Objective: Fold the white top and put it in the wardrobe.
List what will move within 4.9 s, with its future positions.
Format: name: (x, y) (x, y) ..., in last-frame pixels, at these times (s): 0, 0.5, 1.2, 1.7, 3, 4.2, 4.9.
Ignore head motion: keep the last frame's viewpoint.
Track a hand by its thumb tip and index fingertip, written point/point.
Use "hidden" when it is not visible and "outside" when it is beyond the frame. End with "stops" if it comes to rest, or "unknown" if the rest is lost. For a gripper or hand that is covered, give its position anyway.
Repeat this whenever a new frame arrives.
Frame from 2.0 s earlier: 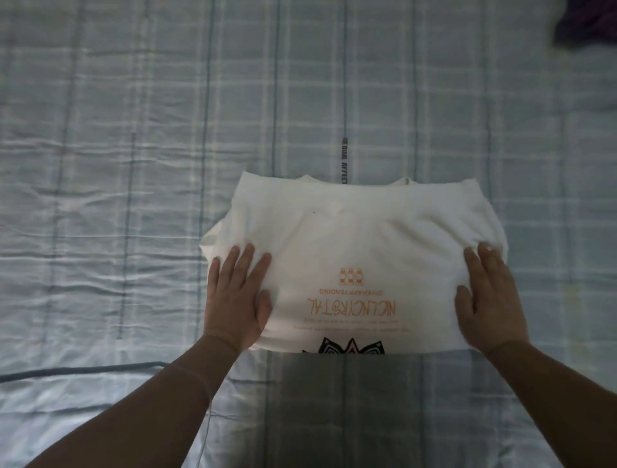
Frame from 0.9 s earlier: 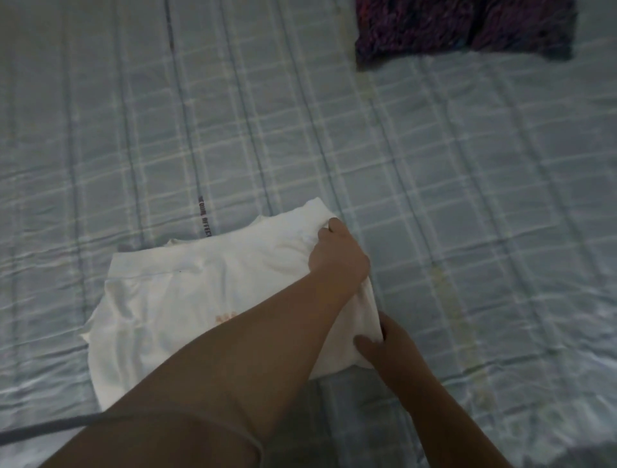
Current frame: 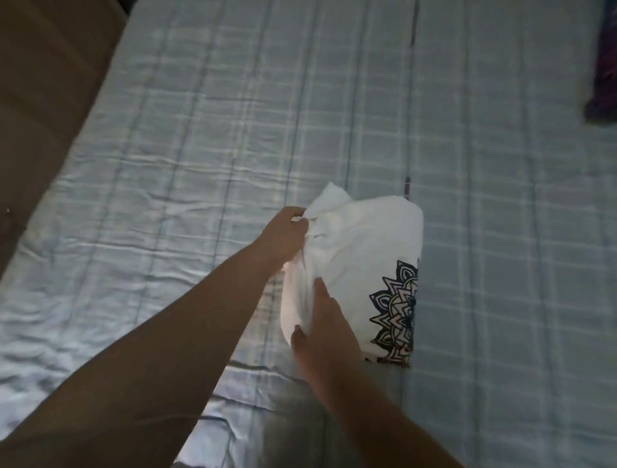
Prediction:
white top with mandala print: (357, 275) (350, 275) (362, 315) (376, 374) (373, 363) (374, 311) (374, 309)
left hand: (307, 219)/(308, 212) (305, 302)/(275, 285) (317, 354)/(302, 344) (329, 452)/(294, 408) (346, 465)/(354, 386) (322, 294)/(305, 284) (319, 273)/(310, 292)
right hand: (295, 321)/(322, 270) (385, 344)/(382, 309) (439, 400)/(411, 350) outside/(429, 424) outside/(407, 392) (464, 275)/(444, 274) (438, 296)/(437, 312)

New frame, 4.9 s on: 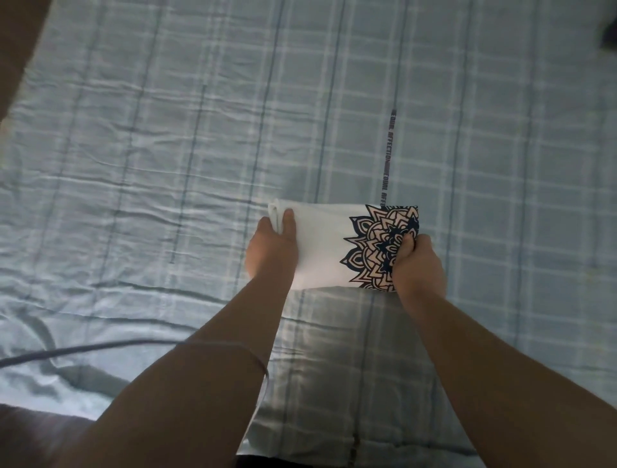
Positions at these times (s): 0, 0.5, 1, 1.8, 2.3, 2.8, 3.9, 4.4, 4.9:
white top with mandala print: (344, 247) (344, 244) (391, 254) hidden hidden hidden hidden hidden hidden
left hand: (287, 209)/(280, 230) (303, 225)/(288, 244) (319, 232)/(318, 238) unknown
right hand: (410, 235)/(409, 252) (393, 226)/(400, 228) (503, 226)/(480, 232) unknown

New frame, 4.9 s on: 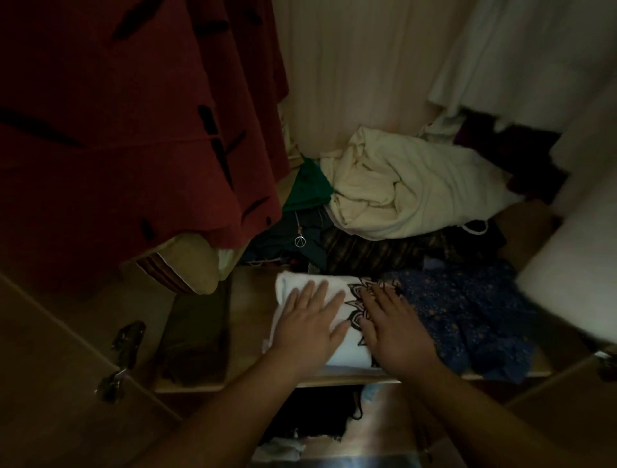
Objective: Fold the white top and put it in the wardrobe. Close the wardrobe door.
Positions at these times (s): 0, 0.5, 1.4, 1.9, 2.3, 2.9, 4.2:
white top with mandala print: (337, 320) (340, 320) (330, 311) stops
light wooden wardrobe door: (583, 429) (583, 429) (583, 429) outside outside (598, 260) hidden
left hand: (346, 317)/(341, 287) (346, 313)/(339, 286) outside outside outside (346, 420)/(341, 381) unknown

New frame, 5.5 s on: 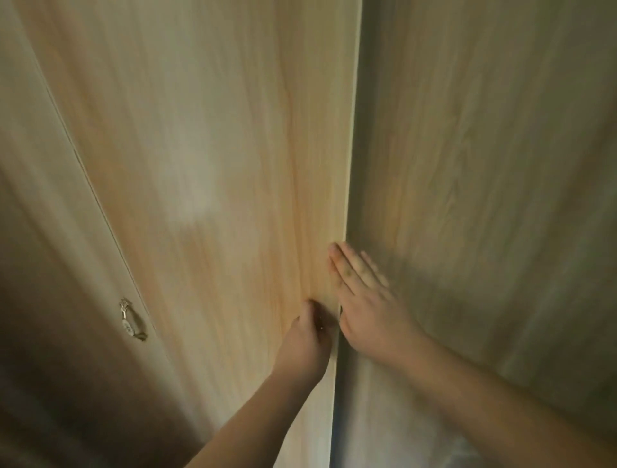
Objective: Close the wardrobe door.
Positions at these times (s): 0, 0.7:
light wooden wardrobe door: (477, 212) (466, 217)
left hand: (323, 329)/(323, 323) (328, 325)/(329, 306)
right hand: (348, 306)/(334, 256) (340, 293)/(333, 245)

